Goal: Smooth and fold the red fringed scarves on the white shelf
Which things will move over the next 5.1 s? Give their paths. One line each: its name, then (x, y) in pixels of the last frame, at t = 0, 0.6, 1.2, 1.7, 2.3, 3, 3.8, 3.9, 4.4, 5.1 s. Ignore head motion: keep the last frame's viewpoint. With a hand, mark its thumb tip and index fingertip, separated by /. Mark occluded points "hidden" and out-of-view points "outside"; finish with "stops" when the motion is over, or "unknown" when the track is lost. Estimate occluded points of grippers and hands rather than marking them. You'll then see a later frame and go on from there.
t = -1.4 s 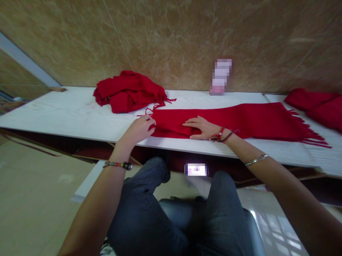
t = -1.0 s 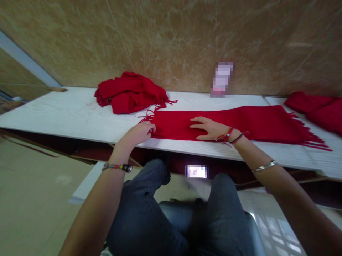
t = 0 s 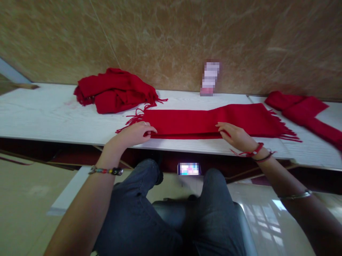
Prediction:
left hand: (149, 134)/(156, 133) (143, 134)/(153, 135) (178, 136)/(181, 128) (174, 131)/(174, 123) (181, 129)/(176, 119) (185, 120)/(182, 113) (173, 118)/(169, 112) (173, 118)/(168, 112) unknown
right hand: (219, 134)/(214, 134) (218, 136)/(213, 138) (220, 139)/(212, 138) (220, 138)/(216, 133) (203, 133)/(204, 122) (190, 124)/(188, 116) (187, 120)/(185, 113) (194, 120)/(192, 112) (188, 118)/(187, 109) (194, 114)/(197, 106)

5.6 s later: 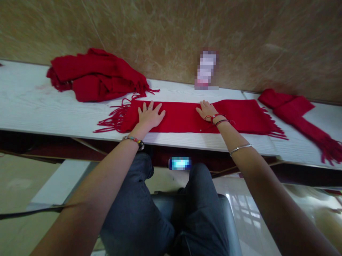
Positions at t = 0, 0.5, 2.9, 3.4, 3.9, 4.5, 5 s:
right hand: (195, 108)/(199, 103) (184, 113)/(185, 105) (249, 115)/(250, 109) (230, 107)/(229, 102) (197, 107)/(195, 101) (180, 113)/(178, 107) (186, 111)/(185, 106)

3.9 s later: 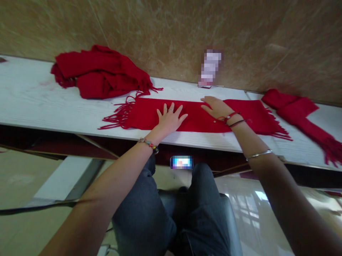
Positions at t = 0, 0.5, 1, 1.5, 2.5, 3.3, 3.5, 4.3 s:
left hand: (186, 114)/(181, 106) (170, 114)/(165, 107) (168, 108)/(166, 102) unknown
right hand: (201, 106)/(198, 100) (183, 112)/(181, 106) (189, 110)/(188, 105) (189, 110)/(187, 105) (186, 111)/(182, 106) (154, 128)/(149, 121) (147, 129)/(141, 121) (147, 122)/(143, 115)

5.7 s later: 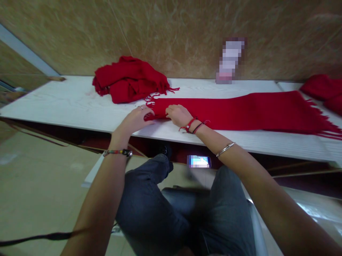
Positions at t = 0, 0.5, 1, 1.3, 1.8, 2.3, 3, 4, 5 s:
left hand: (154, 120)/(154, 117) (152, 118)/(156, 114) (156, 120)/(159, 114) (153, 119)/(158, 116) (147, 125)/(158, 123) (149, 125)/(156, 124) (147, 126)/(154, 126) (147, 123)/(152, 126) (147, 124)/(154, 123)
right hand: (166, 116)/(166, 115) (165, 118)/(165, 115) (168, 116)/(165, 117) (166, 121)/(165, 121) (165, 124)/(167, 124) (173, 116)/(167, 111) (167, 112)/(161, 108) (165, 109)/(161, 103) (169, 131)/(164, 125)

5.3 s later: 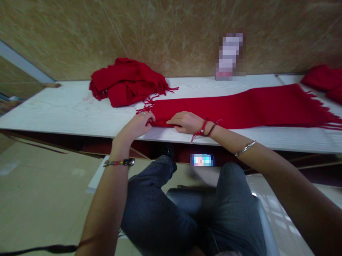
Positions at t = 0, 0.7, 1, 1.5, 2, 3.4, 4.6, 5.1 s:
left hand: (148, 125)/(155, 123) (152, 124)/(159, 124) (153, 126)/(161, 126) (147, 126)/(158, 127) (163, 127)/(165, 119) (177, 123)/(164, 112) (164, 128)/(169, 122) (158, 122)/(164, 121)
right hand: (174, 127)/(165, 124) (175, 124)/(170, 125) (177, 123)/(172, 126) (175, 130)/(170, 130) (174, 127)/(168, 119) (180, 118)/(181, 107) (179, 123)/(169, 121) (177, 125)/(175, 125)

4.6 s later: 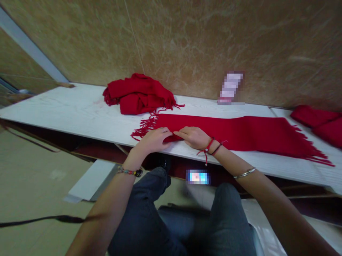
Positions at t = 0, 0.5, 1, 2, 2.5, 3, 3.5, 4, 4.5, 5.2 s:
left hand: (168, 140)/(172, 135) (163, 134)/(168, 134) (156, 137)/(163, 138) (166, 132)/(169, 126) (173, 135)/(168, 125) (184, 131)/(179, 120) (198, 129)/(192, 119) (199, 117)/(200, 114) (205, 117)/(204, 117) (204, 117)/(201, 117)
right hand: (183, 138)/(174, 135) (181, 140)/(179, 138) (180, 142)/(175, 142) (177, 146)/(170, 140) (180, 139)/(177, 129) (247, 124)/(250, 115) (263, 127)/(263, 120) (213, 144)/(209, 143) (209, 140)/(207, 142) (204, 140)/(203, 144)

